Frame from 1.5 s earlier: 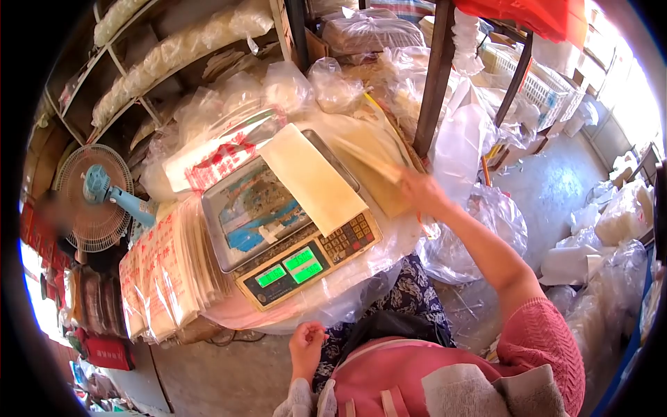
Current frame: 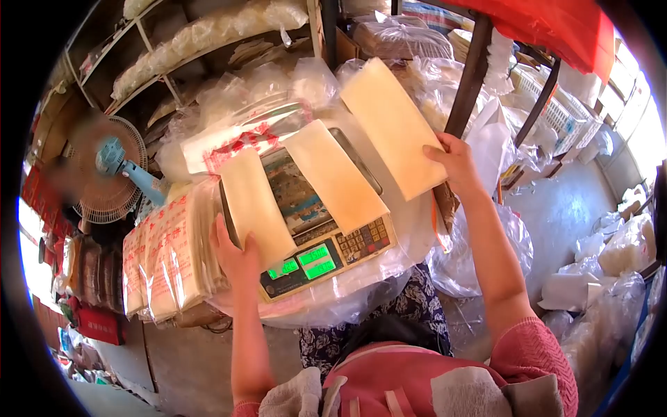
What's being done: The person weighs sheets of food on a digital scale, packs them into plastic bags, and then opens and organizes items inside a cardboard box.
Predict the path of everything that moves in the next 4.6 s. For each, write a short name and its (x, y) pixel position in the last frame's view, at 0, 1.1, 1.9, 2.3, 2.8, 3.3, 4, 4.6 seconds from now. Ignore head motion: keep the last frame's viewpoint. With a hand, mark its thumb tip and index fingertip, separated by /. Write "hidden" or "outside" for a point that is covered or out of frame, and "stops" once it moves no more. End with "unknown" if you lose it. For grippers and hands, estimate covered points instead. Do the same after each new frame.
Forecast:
folded pale yellow food sheets: (396, 127) (328, 176) (322, 166) stops
clear plastic bag with red print: (245, 138) (245, 138) (245, 138) (245, 138) (247, 143) (244, 135) (259, 203) (283, 243)
left hand: (243, 231)/(220, 217) (229, 193)/(225, 182) (274, 304)/(274, 298) (334, 333)/(335, 326) (325, 320)/(326, 309) (328, 326)/(329, 315) (289, 289)/(304, 251) (277, 318)/(283, 314)
right hand: (427, 147)/(423, 140) (359, 182)/(350, 172) (346, 249)/(330, 231) (331, 200)/(325, 201) (305, 136)/(301, 131) (291, 99)/(294, 102) (317, 226)/(321, 220) (358, 263)/(357, 261)

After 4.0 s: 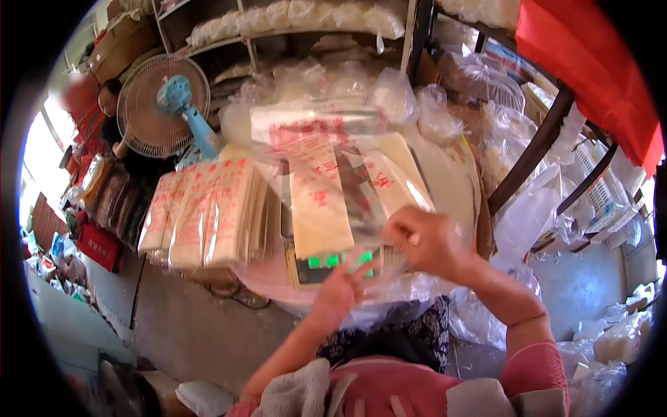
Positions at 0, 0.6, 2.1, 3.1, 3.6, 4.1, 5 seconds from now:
folded pale yellow food sheets: (318, 198) (318, 198) (334, 203) (427, 299) (399, 275) (374, 293) (350, 247)
clear plastic bag with red print: (339, 193) (340, 237) (267, 182) (356, 196) (372, 193) (377, 218) (389, 309)
left hand: (345, 282)/(363, 251) (312, 305)/(319, 303) (230, 202)/(229, 187) (412, 219)/(423, 190) (408, 255)/(423, 227) (338, 295)/(326, 266) (400, 354)/(399, 346)
right hand: (391, 232)/(396, 228) (407, 277)/(403, 275) (312, 202)/(303, 203) (436, 270)/(438, 228) (426, 249)/(430, 221) (389, 278)/(388, 236) (388, 262)/(386, 237)

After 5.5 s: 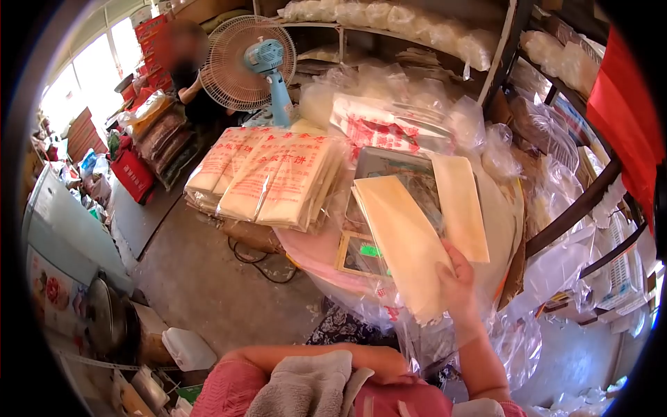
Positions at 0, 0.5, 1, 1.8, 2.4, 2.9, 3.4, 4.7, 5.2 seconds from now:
folded pale yellow food sheets: (402, 245) (395, 242) (420, 228) (405, 188) stops
folded pale yellow food sheets: (461, 206) (461, 206) (461, 206) (461, 206) (471, 241) (484, 290) (484, 293) (447, 320) (471, 298)
clear plastic bag with red print: (422, 318) (437, 241) (456, 206) (426, 211) (427, 211) (427, 211) (427, 211) (434, 207) (435, 210)
left hand: (410, 387)/(414, 382) (405, 195)/(413, 192) (447, 166)/(457, 161) (429, 285)/(440, 266) (440, 333)/(449, 316) (443, 340)/(448, 322) (444, 337)/(450, 317) (409, 245)/(415, 238) (402, 248)/(401, 254)
right hand: (439, 265)/(443, 241) (442, 276)/(420, 243) (476, 250)/(466, 230) (516, 270)/(516, 258) (491, 297)/(489, 278) (551, 397)/(513, 356) outside (438, 313)/(438, 295) (482, 267)/(472, 263)

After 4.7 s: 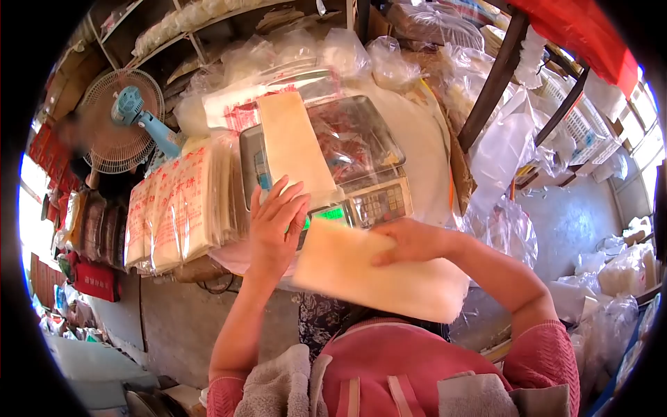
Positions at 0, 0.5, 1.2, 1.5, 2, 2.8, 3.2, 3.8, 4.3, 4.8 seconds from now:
folded pale yellow food sheets: (295, 149) (295, 149) (295, 149) (311, 147) (316, 141) (326, 141) stops
folded pale yellow food sheets: (377, 273) (399, 234) (396, 217) (376, 170) (374, 137) stops
clear plastic bag with red print: (323, 154) (332, 154) (332, 146) (348, 162) (352, 149) (358, 145) (350, 156) (348, 159) (354, 150) (362, 140)
left hand: (305, 211)/(306, 201) (310, 213)/(314, 219) (394, 266)/(389, 249) (366, 221)/(364, 207) (350, 185)/(360, 193) (380, 229)/(383, 220) (306, 248)/(323, 250) (306, 247)/(321, 259) (301, 243)/(307, 252) (311, 218)/(318, 206)
right hand: (376, 263)/(372, 241) (404, 189)/(392, 190) (416, 193)/(418, 187) (401, 235)/(400, 233) (386, 265)/(383, 265) (418, 174)/(416, 184) (392, 270)/(391, 274) (322, 264)/(329, 253) (473, 302)/(469, 298) (427, 194)/(416, 182)

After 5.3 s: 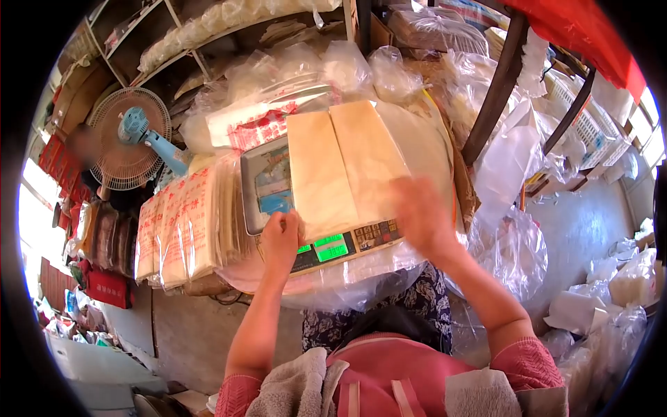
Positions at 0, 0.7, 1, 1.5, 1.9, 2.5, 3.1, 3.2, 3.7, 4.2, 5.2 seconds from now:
folded pale yellow food sheets: (320, 172) (312, 168) (251, 183) (176, 187) (185, 226) (191, 211) hidden hidden hidden hidden hidden
folded pale yellow food sheets: (371, 158) (357, 155) (256, 150) (126, 216) (149, 239) (163, 218) hidden hidden hidden hidden hidden
clear plastic bag with red print: (346, 167) (319, 166) (213, 188) (116, 227) (160, 236) (210, 168) (210, 168) (210, 168) hidden hidden hidden
digital scale: (328, 198) (328, 198) (328, 198) (328, 198) (328, 198) (333, 185) (384, 136) (386, 142) (457, 157) stops
large crumpled clear plastic bag: (502, 255) (502, 255) (502, 255) (502, 255) (502, 255) (502, 255) (502, 255) (502, 255) (502, 255) (499, 244) (486, 201)
left hand: (294, 212)/(294, 228) (303, 223)/(299, 195) (252, 228)/(234, 216) (159, 267)/(157, 257) (169, 265)/(173, 265) (256, 190)/(264, 193) (317, 126)/(320, 123) (327, 126)/(329, 123) (393, 217)/(402, 214) (426, 219)/(434, 218) (423, 219)/(430, 216)
right hand: (400, 204)/(397, 186) (404, 194)/(377, 173) (268, 102)/(256, 106) (151, 103)/(151, 62) (395, 101)/(394, 77) (387, 155)/(377, 160) (433, 107)/(428, 107) (434, 118)/(432, 117) (513, 233)/(506, 228) (490, 278)/(514, 275) (458, 177)/(458, 172)

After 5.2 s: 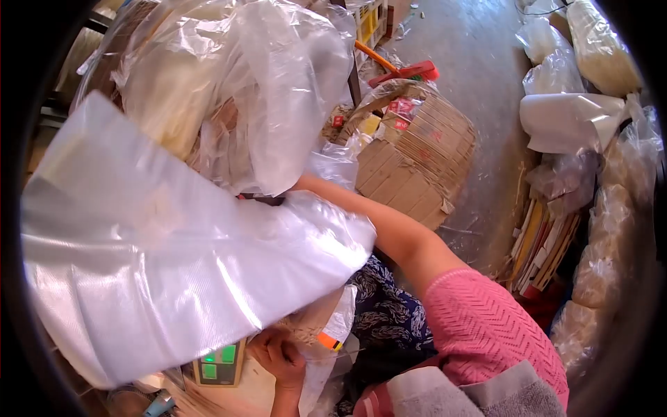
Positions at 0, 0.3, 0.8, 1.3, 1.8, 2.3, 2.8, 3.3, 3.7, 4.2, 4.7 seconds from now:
brown cardboard box with flaps: (401, 151) (404, 155) (403, 161) (404, 158) (394, 156) (393, 155) (410, 164) (406, 161) (406, 162) (403, 162) (401, 164)
right hand: (270, 178)/(265, 169) (404, 175)/(414, 160) (400, 194)/(409, 184) (341, 153)/(350, 139) (332, 168)/(336, 165) (384, 203)/(382, 192) (425, 214)/(428, 213) (347, 191)/(354, 181) (325, 162)/(330, 148) (394, 191)/(394, 189) (448, 215)/(447, 207)

